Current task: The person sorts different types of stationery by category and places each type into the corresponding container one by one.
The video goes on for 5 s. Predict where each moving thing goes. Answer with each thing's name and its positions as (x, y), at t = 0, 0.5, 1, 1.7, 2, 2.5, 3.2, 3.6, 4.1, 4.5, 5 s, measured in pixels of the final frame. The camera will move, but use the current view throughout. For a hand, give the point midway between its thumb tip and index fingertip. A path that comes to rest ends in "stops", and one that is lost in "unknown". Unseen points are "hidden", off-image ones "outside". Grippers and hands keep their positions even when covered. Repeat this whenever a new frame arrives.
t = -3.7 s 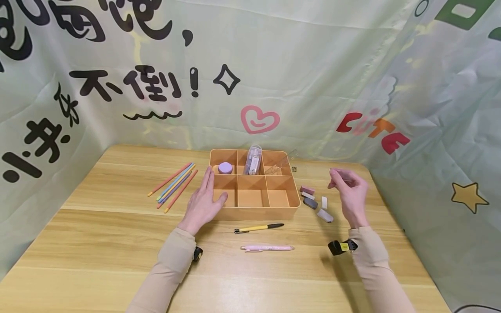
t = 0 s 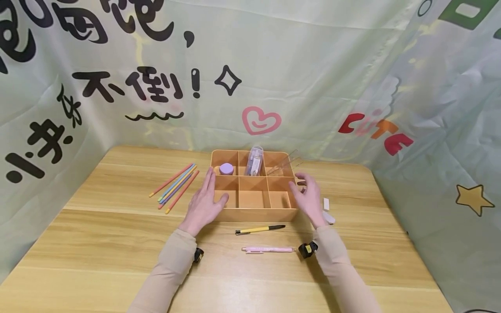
red pencil: (182, 192) (182, 192) (182, 192) (182, 192) (182, 192) (182, 192) (184, 191) (184, 191) (185, 192) (185, 183) (185, 166)
right hand: (297, 179) (287, 184) stops

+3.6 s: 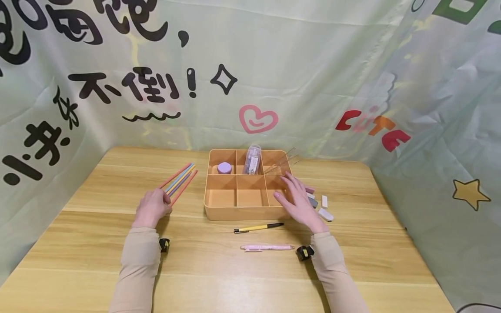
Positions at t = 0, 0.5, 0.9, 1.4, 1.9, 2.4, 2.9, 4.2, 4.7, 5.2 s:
red pencil: (182, 190) (183, 192) (183, 182) (183, 166) (185, 147) (190, 161) (204, 181) (214, 194) (217, 198) (217, 198)
left hand: (172, 208) (171, 208) (171, 200) (174, 187) (167, 167) (173, 170) (189, 185) (205, 198) (207, 205) (196, 195)

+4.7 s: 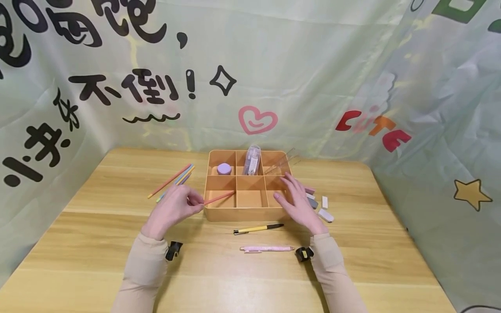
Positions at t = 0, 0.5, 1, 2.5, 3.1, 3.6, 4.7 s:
left hand: (206, 206) (196, 196) (175, 199) (168, 206) stops

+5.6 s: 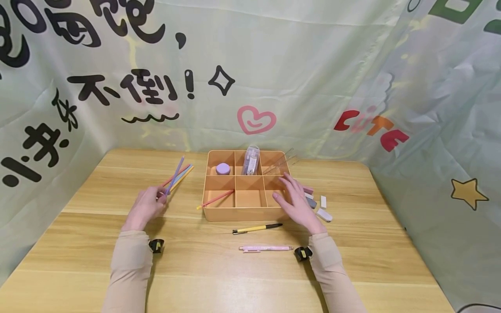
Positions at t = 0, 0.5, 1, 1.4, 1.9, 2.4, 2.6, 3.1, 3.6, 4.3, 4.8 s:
purple pencil: (174, 178) (177, 161) (186, 163) (193, 168) (204, 186) (207, 192) (207, 193) (209, 194) (212, 197) stops
left hand: (169, 197) (170, 179) (175, 175) (180, 179) (191, 193) (196, 198) (198, 199) (199, 200) (202, 202) (204, 204) (206, 207)

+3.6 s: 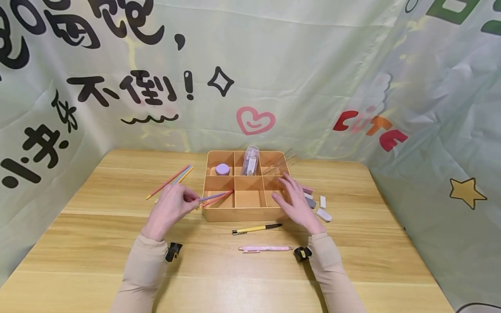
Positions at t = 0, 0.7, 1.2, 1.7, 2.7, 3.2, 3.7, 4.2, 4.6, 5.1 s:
yellow pencil: (183, 177) (183, 177) (183, 177) (183, 177) (183, 177) (183, 177) (183, 177) (183, 177) (183, 177) (179, 188)
left hand: (201, 203) (203, 205) (205, 207) (203, 207) (186, 196) (184, 198) (184, 199) (184, 201) (183, 201) (179, 209)

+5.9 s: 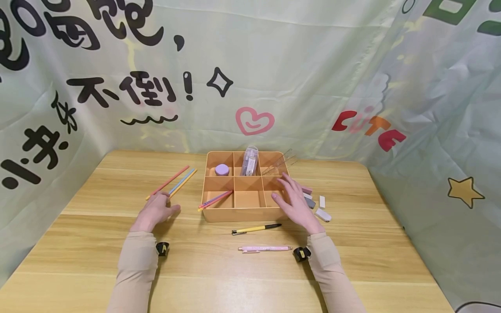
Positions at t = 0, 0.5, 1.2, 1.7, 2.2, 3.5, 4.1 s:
yellow pencil: (179, 188) (179, 195) (177, 195) (171, 176) (176, 169) (198, 176) (206, 189)
left hand: (177, 210) (169, 213) (168, 212) (169, 200) (171, 188) (182, 185) (194, 196)

